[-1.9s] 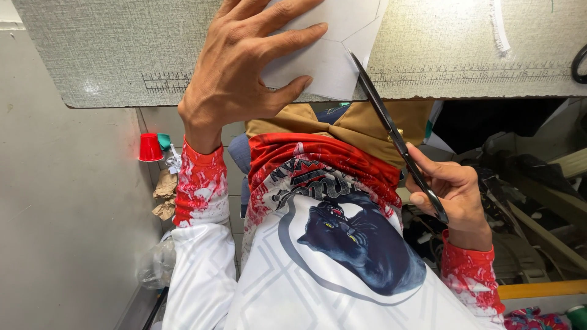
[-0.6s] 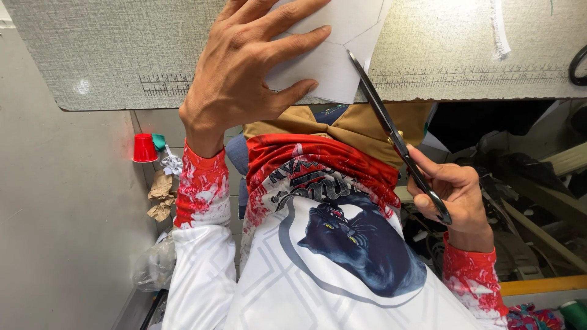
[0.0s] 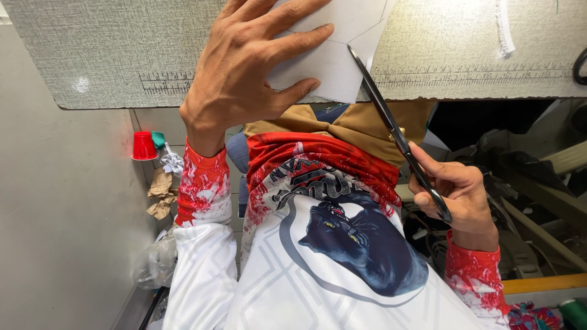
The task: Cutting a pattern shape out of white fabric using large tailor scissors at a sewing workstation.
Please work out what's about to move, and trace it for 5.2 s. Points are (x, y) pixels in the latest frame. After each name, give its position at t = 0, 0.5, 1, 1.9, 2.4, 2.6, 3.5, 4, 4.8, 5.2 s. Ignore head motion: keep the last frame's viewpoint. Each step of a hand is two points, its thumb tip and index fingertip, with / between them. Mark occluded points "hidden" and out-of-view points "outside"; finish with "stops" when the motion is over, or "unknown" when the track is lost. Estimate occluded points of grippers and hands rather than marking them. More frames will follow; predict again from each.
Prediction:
large black tailor scissors with brass pivot: (401, 140) (400, 140) (399, 140) (398, 141) (396, 141) (395, 147) (410, 157) (404, 154) (423, 166) (416, 156)
white fabric piece with drawn pattern: (330, 33) (330, 33) (329, 32) (330, 34) (330, 34) (329, 36) (323, 28) (323, 34) (315, 45) (364, 32)
left hand: (319, 75)/(329, 31) (319, 74)/(328, 31) (318, 76)/(327, 33) (317, 76)/(327, 33) (316, 77)/(328, 33) (324, 88)/(329, 35) (315, 74)/(329, 30) (311, 77)/(331, 33) (303, 80)/(324, 36) (324, 56)/(342, 38)
right hand: (417, 200)/(414, 145) (417, 200)/(412, 145) (412, 200)/(411, 146) (415, 200)/(410, 147) (410, 202)/(408, 148) (409, 207)/(406, 153) (437, 219)/(424, 162) (423, 211)/(418, 157) (450, 223)/(437, 172) (446, 211)/(431, 159)

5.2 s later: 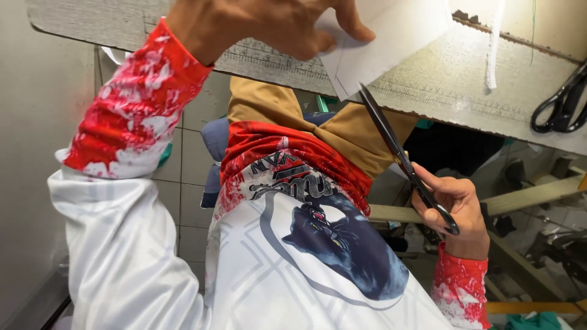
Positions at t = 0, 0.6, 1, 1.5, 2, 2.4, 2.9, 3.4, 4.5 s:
large black tailor scissors with brass pivot: (405, 161) (396, 159) stops
left hand: (341, 46)/(362, 33) (335, 63)/(360, 35) (337, 56)/(363, 28) (335, 57)/(363, 26) (333, 59)/(364, 29) (330, 70)/(361, 30) stops
right hand: (425, 215)/(416, 166) (417, 213)/(408, 164) (416, 211)/(406, 165) (418, 210)/(404, 164) (419, 212)/(402, 166) (419, 213)/(401, 168) (417, 210)/(399, 167) (414, 214)/(400, 169) (413, 215)/(405, 167)

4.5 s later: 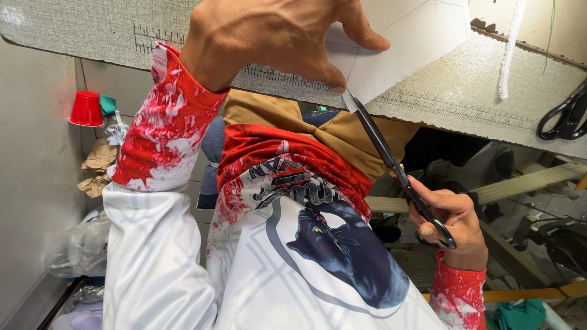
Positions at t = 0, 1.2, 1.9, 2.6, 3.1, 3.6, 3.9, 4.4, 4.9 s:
large black tailor scissors with brass pivot: (399, 173) (400, 168) (398, 166) (399, 170) (398, 180) (400, 179) (398, 180) (397, 188) (404, 184)
white fabric piece with drawn pattern: (398, 39) (401, 38) (403, 38) (414, 39) (410, 34) (409, 33) (413, 34) (406, 38) (408, 42)
left hand: (340, 84)/(376, 40) (343, 82)/(376, 37) (345, 81)/(379, 35) (360, 48)/(404, 34) (371, 80)/(413, 46) (397, 91)/(415, 49) (413, 102)/(420, 52) (374, 105)/(417, 55) (366, 104)/(415, 57)
right hand: (421, 230)/(412, 179) (424, 227)/(413, 175) (423, 226)/(412, 174) (412, 228)/(411, 175) (409, 240)/(410, 190) (398, 233)/(411, 189) (385, 229)/(408, 191) (387, 242)/(409, 199) (413, 244)/(413, 194)

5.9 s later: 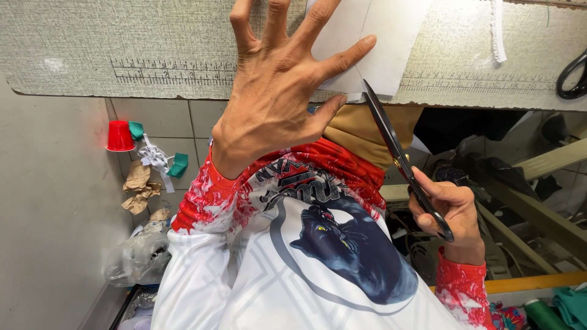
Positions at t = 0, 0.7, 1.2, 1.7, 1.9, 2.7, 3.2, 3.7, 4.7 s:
large black tailor scissors with brass pivot: (404, 164) (403, 165) (403, 160) (404, 157) (402, 156) (403, 154) (402, 153) (401, 188) (394, 162)
white fabric piece with drawn pattern: (367, 27) (366, 29) (367, 28) (368, 29) (368, 28) (370, 30) (369, 32) (337, 38) (299, 35)
left hand: (341, 96)/(378, 36) (342, 91)/(377, 36) (341, 92)/(378, 36) (342, 89)/(378, 34) (343, 88)/(378, 33) (344, 87)/(378, 34) (344, 90)/(378, 37) (297, 45)/(328, 2) (336, 65)/(326, 26)
right hand: (421, 221)/(415, 170) (419, 225)/(416, 172) (422, 220)/(417, 169) (426, 219)/(418, 166) (426, 220)/(417, 166) (426, 218)/(419, 163) (424, 216)/(418, 161) (419, 246)/(418, 193) (417, 226)/(408, 172)

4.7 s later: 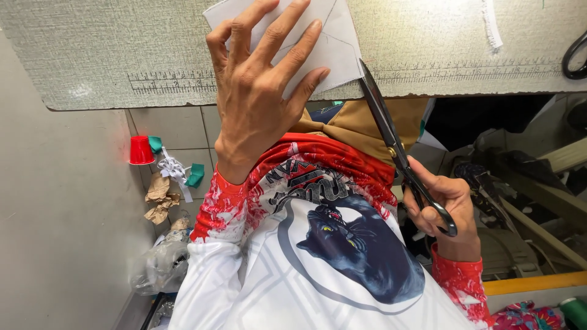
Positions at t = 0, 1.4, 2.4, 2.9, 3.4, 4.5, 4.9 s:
large black tailor scissors with brass pivot: (398, 153) (393, 148) (394, 151) (392, 147) (391, 147) (386, 148) (395, 153)
white fabric piece with drawn pattern: (293, 37) (294, 41) (294, 45) (295, 45) (297, 44) (295, 50) (307, 49)
left hand: (331, 61)/(318, 26) (335, 61)/(319, 31) (335, 63)/(320, 34) (336, 64)/(321, 35) (337, 65)/(322, 36) (332, 79)/(314, 43) (323, 83)/(314, 36)
right hand: (425, 215)/(413, 163) (405, 209)/(406, 158) (406, 214)/(409, 162) (404, 209)/(406, 158) (404, 209)/(405, 159) (397, 211)/(400, 158) (419, 210)/(409, 159)

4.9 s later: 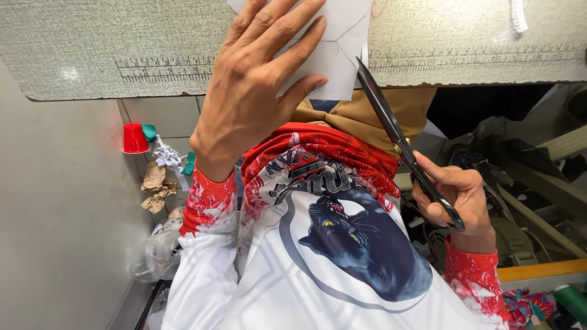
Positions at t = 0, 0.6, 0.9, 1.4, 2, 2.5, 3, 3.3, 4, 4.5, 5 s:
large black tailor scissors with brass pivot: (405, 148) (404, 142) (405, 143) (407, 144) (404, 142) (402, 140) (401, 138) (400, 139) (398, 141) (423, 157) (404, 146)
white fabric piece with drawn pattern: (316, 37) (322, 39) (322, 40) (322, 41) (321, 38) (322, 38) (323, 38) (323, 39) (323, 41) (319, 24) (317, 24)
left hand: (334, 74)/(324, 21) (332, 73)/(327, 22) (333, 73)/(326, 24) (333, 77)/(327, 23) (332, 74)/(326, 22) (333, 75)/(325, 21) (333, 74)/(327, 22) (333, 73)/(327, 21) (329, 73)/(325, 23) (299, 47)/(313, 2) (315, 53)/(313, 10)
right hand: (429, 209)/(419, 155) (428, 204)/(419, 148) (426, 205)/(421, 149) (425, 207)/(425, 148) (426, 205)/(420, 148) (420, 205)/(419, 146) (421, 205)/(417, 145) (418, 204)/(416, 145) (416, 205)/(412, 147) (449, 225)/(439, 164) (437, 209)/(422, 150)

